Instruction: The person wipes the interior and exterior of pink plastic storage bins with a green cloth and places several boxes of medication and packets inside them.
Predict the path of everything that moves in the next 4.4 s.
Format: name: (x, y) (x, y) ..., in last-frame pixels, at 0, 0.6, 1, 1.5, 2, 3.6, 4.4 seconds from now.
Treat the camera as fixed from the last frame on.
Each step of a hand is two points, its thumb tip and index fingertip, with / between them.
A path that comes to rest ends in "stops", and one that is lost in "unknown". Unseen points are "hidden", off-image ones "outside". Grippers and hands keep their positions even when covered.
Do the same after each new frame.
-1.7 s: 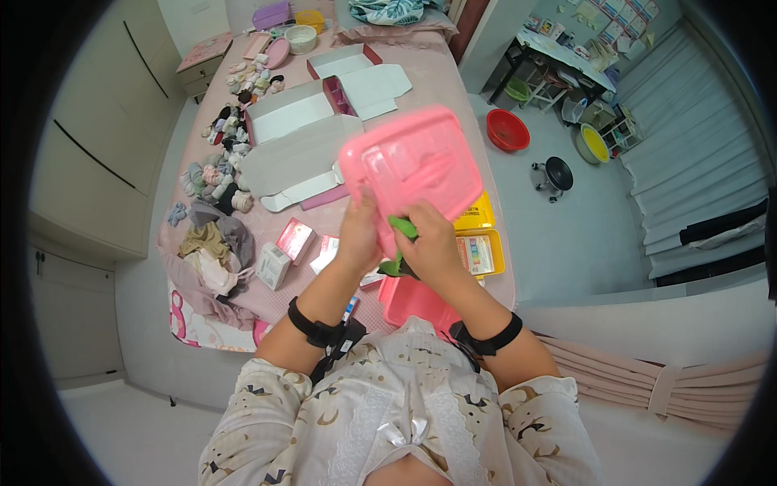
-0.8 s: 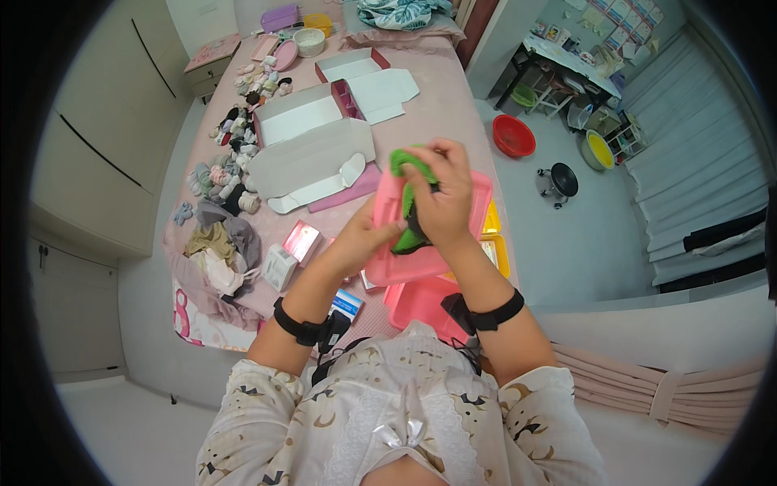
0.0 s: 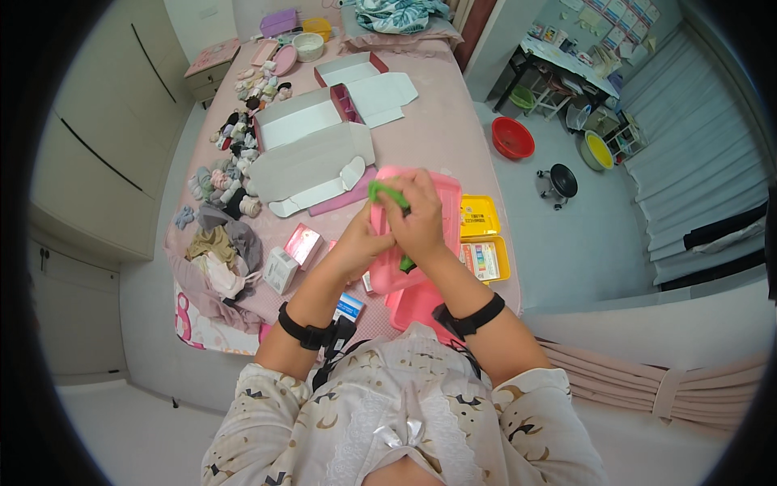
pink plastic bin lid: (416, 228) (405, 230) (438, 209) (443, 187) (432, 195) (432, 215) (441, 196)
green cleaning cloth: (391, 207) (433, 203) (434, 196) (419, 217) (404, 212) (418, 210) (399, 213)
left hand: (396, 240)/(397, 198) (399, 256)/(401, 216) (406, 257)/(414, 210) (404, 260)/(418, 223) (394, 262)/(407, 218) (415, 237)/(421, 198) (423, 238)/(427, 219)
right hand: (391, 193)/(388, 179) (438, 166)/(443, 158) (429, 169)/(431, 163) (423, 181)/(421, 167) (407, 196)/(406, 184) (424, 182)/(419, 169) (403, 212)/(403, 198)

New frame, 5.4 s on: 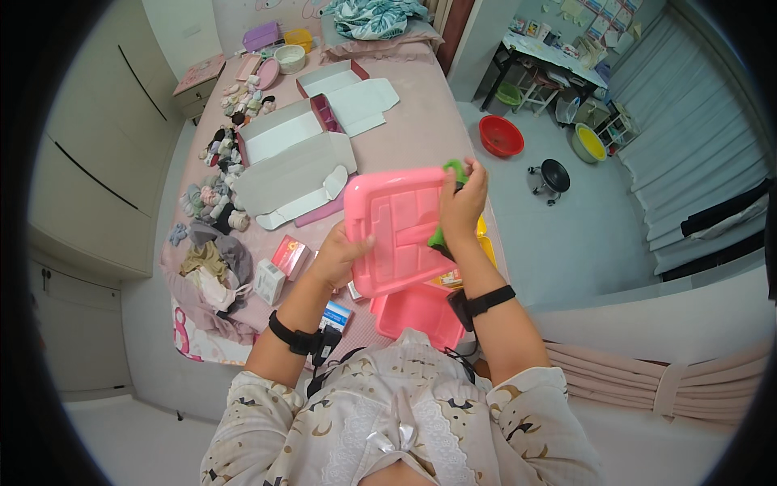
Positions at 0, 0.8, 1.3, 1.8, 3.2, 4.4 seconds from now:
pink plastic bin lid: (402, 231) (406, 231) (388, 218) (385, 217) (383, 193) (429, 235)
green cleaning cloth: (450, 200) (408, 204) (378, 248) (369, 259) (472, 197) (484, 199)
left hand: (373, 237)/(382, 219) (360, 215)/(381, 210) (337, 189)/(360, 195) (340, 192)/(354, 194) (306, 200)/(335, 190) (400, 223)/(397, 190)
right hand: (453, 170)/(459, 164) (405, 195)/(404, 188) (369, 270)/(363, 260) (370, 259)/(365, 250) (460, 197)/(470, 182) (479, 203)/(488, 186)

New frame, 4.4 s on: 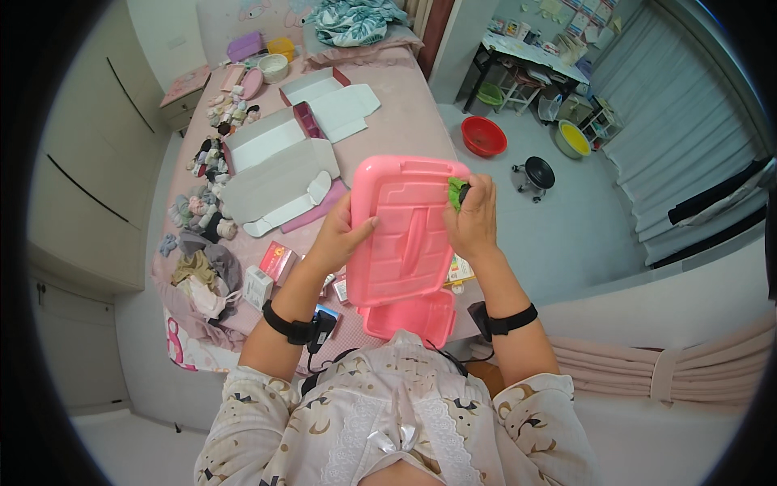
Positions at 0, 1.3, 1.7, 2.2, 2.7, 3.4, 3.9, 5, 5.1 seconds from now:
pink plastic bin lid: (406, 231) (406, 216) (410, 215) (397, 204) (379, 192) (379, 186) (383, 193) (376, 185) (368, 185)
green cleaning cloth: (458, 193) (428, 176) (378, 193) (420, 185) (414, 212) (431, 207) (421, 200) (478, 189) (481, 188)
left hand: (377, 220)/(373, 189) (362, 191)/(368, 177) (360, 189)/(368, 177) (345, 183)/(355, 174) (329, 180)/(339, 173) (316, 180)/(332, 172) (317, 180)/(335, 172) (306, 180)/(322, 173) (299, 182)/(315, 174)
right hand: (453, 198)/(461, 180) (431, 182)/(425, 170) (384, 198)/(379, 184) (422, 194)/(421, 177) (411, 225)/(407, 208) (429, 217)/(431, 202) (430, 200)/(431, 184) (472, 199)/(470, 190) (486, 193)/(483, 179)

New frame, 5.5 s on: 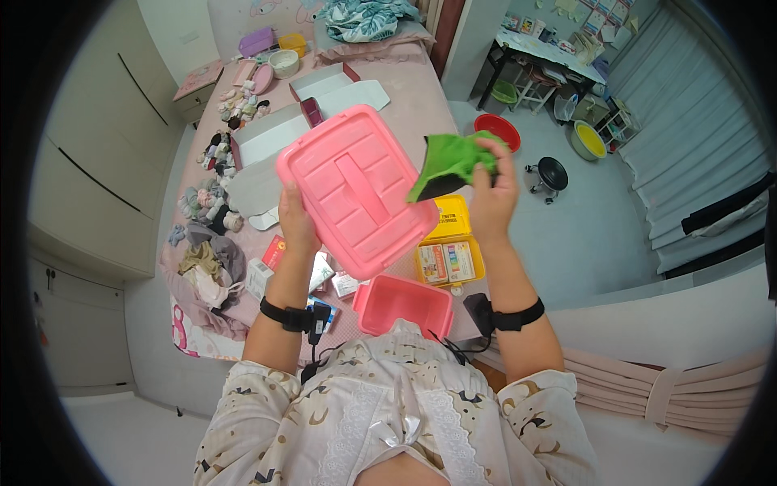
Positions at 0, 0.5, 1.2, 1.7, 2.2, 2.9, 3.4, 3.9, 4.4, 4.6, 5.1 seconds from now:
pink plastic bin lid: (357, 190) (370, 204) (362, 197) (377, 210) (389, 215) (344, 176) (334, 172) (367, 172) (371, 215) (377, 244) (357, 253)
green cleaning cloth: (452, 164) (379, 221) (383, 244) (367, 222) (354, 192) (405, 221) (362, 252) (359, 241) (415, 175) (370, 184) (418, 202)
left hand: (286, 182)/(304, 173) (300, 187)/(319, 178) (311, 185)/(326, 176) (325, 188)/(339, 182) (335, 190)/(348, 174) (293, 173)/(311, 165) (280, 176)/(299, 172) (345, 199)/(344, 195) (359, 222)/(353, 210) (359, 233)/(356, 221) (331, 237)/(327, 238)
right hand: (469, 171)/(470, 147) (390, 246)/(374, 220) (397, 256)/(381, 230) (371, 244)/(361, 215) (361, 200)/(351, 176) (408, 231)/(405, 208) (360, 262)/(359, 241) (354, 234)/(357, 214) (399, 180)/(406, 163) (358, 197)/(363, 177) (425, 197)/(433, 194)

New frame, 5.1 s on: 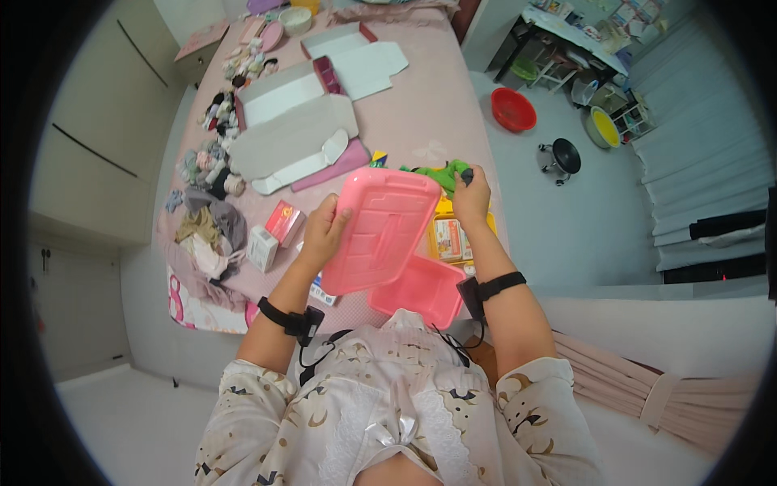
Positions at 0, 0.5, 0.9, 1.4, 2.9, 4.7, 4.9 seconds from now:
pink plastic bin lid: (379, 230) (333, 235) (416, 188) (457, 206) (491, 284) stops
green cleaning cloth: (446, 176) (482, 209) (478, 246) (501, 279) hidden hidden hidden
pink plastic storage bin: (418, 290) (418, 290) (418, 290) (418, 290) (424, 289) (398, 286) (398, 286)
red and white medicine box: (358, 253) (358, 253) (358, 253) (358, 253) (358, 253) (340, 252) (349, 246)
red and white medicine box: hidden hidden (326, 229) (326, 229) (326, 229) (307, 226) (306, 231)
left hand: (352, 211)/(346, 210) (317, 226)/(316, 221) (410, 224)/(417, 220) (435, 233)/(437, 233) (431, 260)/(439, 246) (318, 256)/(302, 235) (319, 251)/(313, 236)
right hand: (454, 172)/(462, 169) (478, 209)/(486, 205) (490, 237)/(497, 235) (512, 274)/(516, 272) (471, 312)/(486, 312) (351, 267)/(352, 238) (360, 257)/(358, 228)

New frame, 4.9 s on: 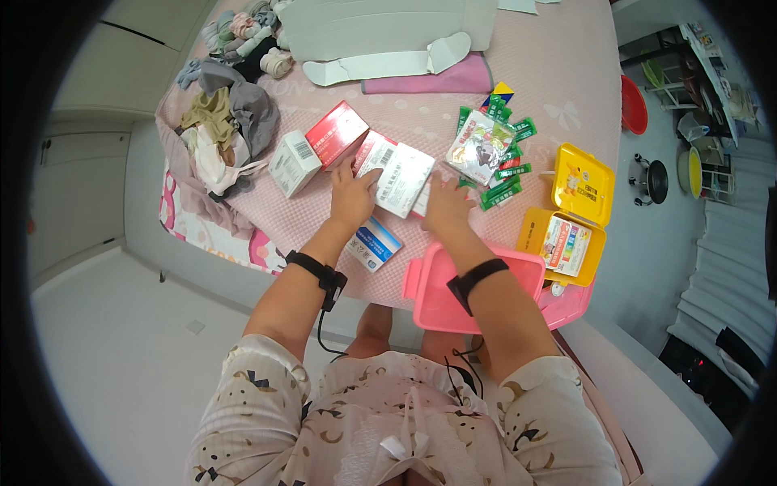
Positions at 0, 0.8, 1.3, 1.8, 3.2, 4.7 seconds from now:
red and white medicine box: (427, 197) (493, 289) (451, 263) hidden hidden hidden
red and white medicine box: (374, 156) (377, 200) (397, 260) (466, 298) hidden (474, 317)
flat white and green medicine box: (404, 179) (423, 160) stops
red medicine box with gold emblem: (336, 132) (336, 132) (336, 132) (336, 132) (344, 130) (484, 276)
white and blue barcode medicine box: (294, 163) (294, 163) (294, 163) (294, 163) (303, 158) (432, 277)
left hand: (382, 189)/(381, 165) (367, 222)/(343, 170) (384, 277)/(358, 229) (446, 334)/(449, 279) (315, 187)/(306, 136) (424, 279)/(410, 226)
right hand: (437, 218)/(449, 176) (490, 321)/(524, 276) (437, 284)/(471, 262) (462, 297)/(490, 261) (341, 153)/(369, 154) (479, 284)/(504, 266)

